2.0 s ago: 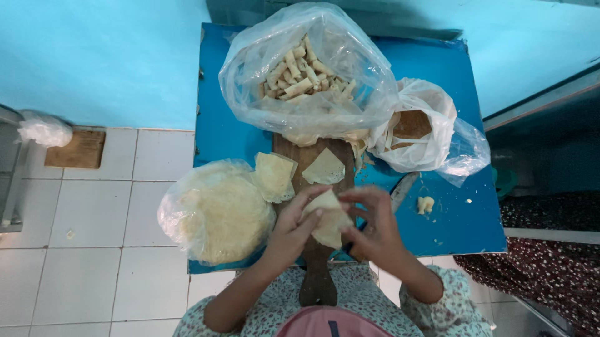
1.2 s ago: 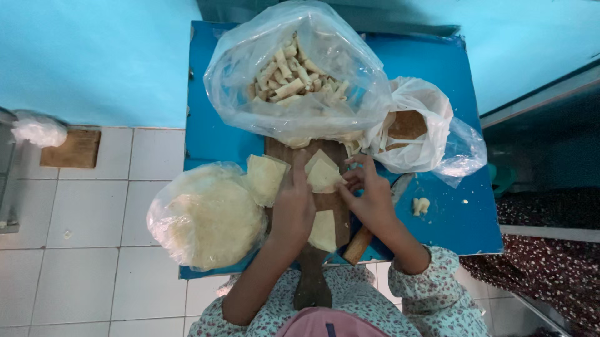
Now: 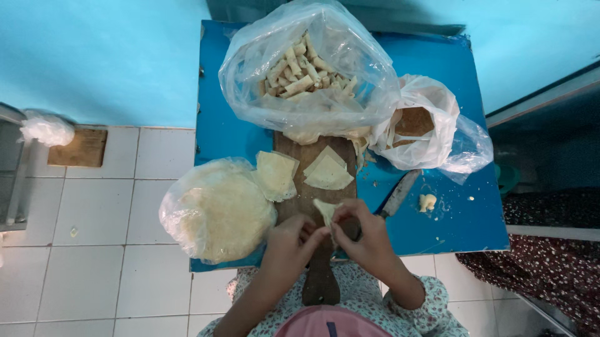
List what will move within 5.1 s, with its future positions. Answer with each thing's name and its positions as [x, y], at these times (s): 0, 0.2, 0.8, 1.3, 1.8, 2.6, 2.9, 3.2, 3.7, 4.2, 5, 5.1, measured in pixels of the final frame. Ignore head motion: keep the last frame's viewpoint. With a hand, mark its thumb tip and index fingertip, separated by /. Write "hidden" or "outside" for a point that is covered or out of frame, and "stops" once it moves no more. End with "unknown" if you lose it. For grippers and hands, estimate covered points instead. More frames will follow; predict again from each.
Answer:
thin pale pastry wrapper wedge: hidden hidden [357, 201] [340, 201] [337, 198] [334, 178] stops
thin pale pastry wrapper wedge: hidden hidden hidden hidden hidden hidden hidden hidden hidden [363, 205] [335, 209] [335, 210]
thin pale pastry wrapper wedge: [327, 213] [327, 218] [294, 222] [320, 238] [320, 238] [320, 238] [301, 230] [309, 219] [328, 231] [286, 207] stops
left hand: [326, 232]/[314, 228] [327, 228]/[319, 225] [285, 221]/[284, 226] [332, 218]/[333, 210] [328, 200]/[323, 192] [308, 192]/[306, 179] [285, 208]/[283, 199] [315, 235]/[299, 227] [313, 237]/[304, 217] [307, 237]/[296, 218] [329, 208]/[331, 199] [330, 204]/[333, 200]
right hand: [333, 227]/[340, 209] [334, 229]/[342, 215] [369, 201]/[387, 197] [348, 213]/[365, 183] [342, 201]/[349, 162] [330, 216]/[339, 196] [305, 245]/[307, 224] [320, 232]/[332, 208] [344, 218]/[358, 194] [374, 214]/[398, 205] [344, 210]/[361, 185] [343, 214]/[362, 182]

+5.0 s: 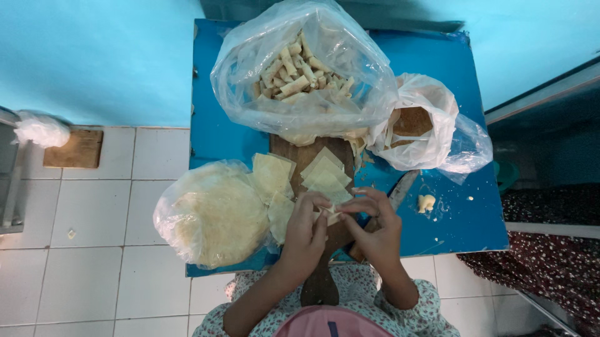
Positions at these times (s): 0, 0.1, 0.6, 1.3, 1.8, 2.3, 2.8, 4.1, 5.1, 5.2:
thin pale pastry wrapper wedge: [332, 214] [332, 215] [330, 198] stops
thin pale pastry wrapper wedge: hidden hidden hidden hidden hidden hidden hidden [329, 226] [328, 208] [327, 209]
thin pale pastry wrapper wedge: [280, 217] [280, 217] [280, 217] [292, 214] [320, 220] [339, 228] [330, 223] [291, 204] stops
left hand: [326, 213]/[328, 204] [327, 209]/[330, 205] [322, 207]/[321, 185] [277, 219]/[277, 195] [327, 234]/[321, 223] [342, 239]/[332, 224] [324, 225]/[323, 220] [319, 222]/[325, 218] [281, 213]/[290, 201] [278, 212]/[288, 202]
right hand: [342, 214]/[358, 189] [341, 218]/[359, 186] [340, 198]/[356, 173] [345, 212]/[359, 193] [322, 250]/[344, 227] [346, 233]/[370, 208] [341, 230]/[369, 201] [350, 219]/[368, 200] [340, 210]/[346, 192] [341, 213]/[348, 191]

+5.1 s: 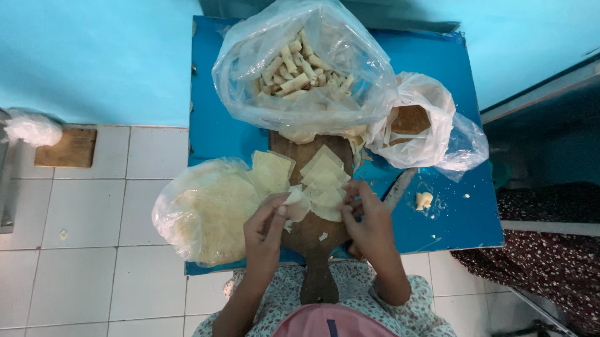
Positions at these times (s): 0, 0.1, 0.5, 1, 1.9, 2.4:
thin pale pastry wrapper wedge: [296, 203] [294, 203] [291, 203] [296, 206] [325, 216] [321, 209]
left hand: [283, 209]/[291, 197] [280, 208]/[290, 198] [277, 209]/[287, 199] [284, 210]/[292, 200] [314, 214]/[307, 197] [299, 214]/[300, 208]
right hand: [341, 207]/[347, 189] [342, 210]/[350, 188] [332, 191]/[331, 170] [331, 190]/[337, 174] [338, 214]/[353, 191] [337, 217]/[345, 198]

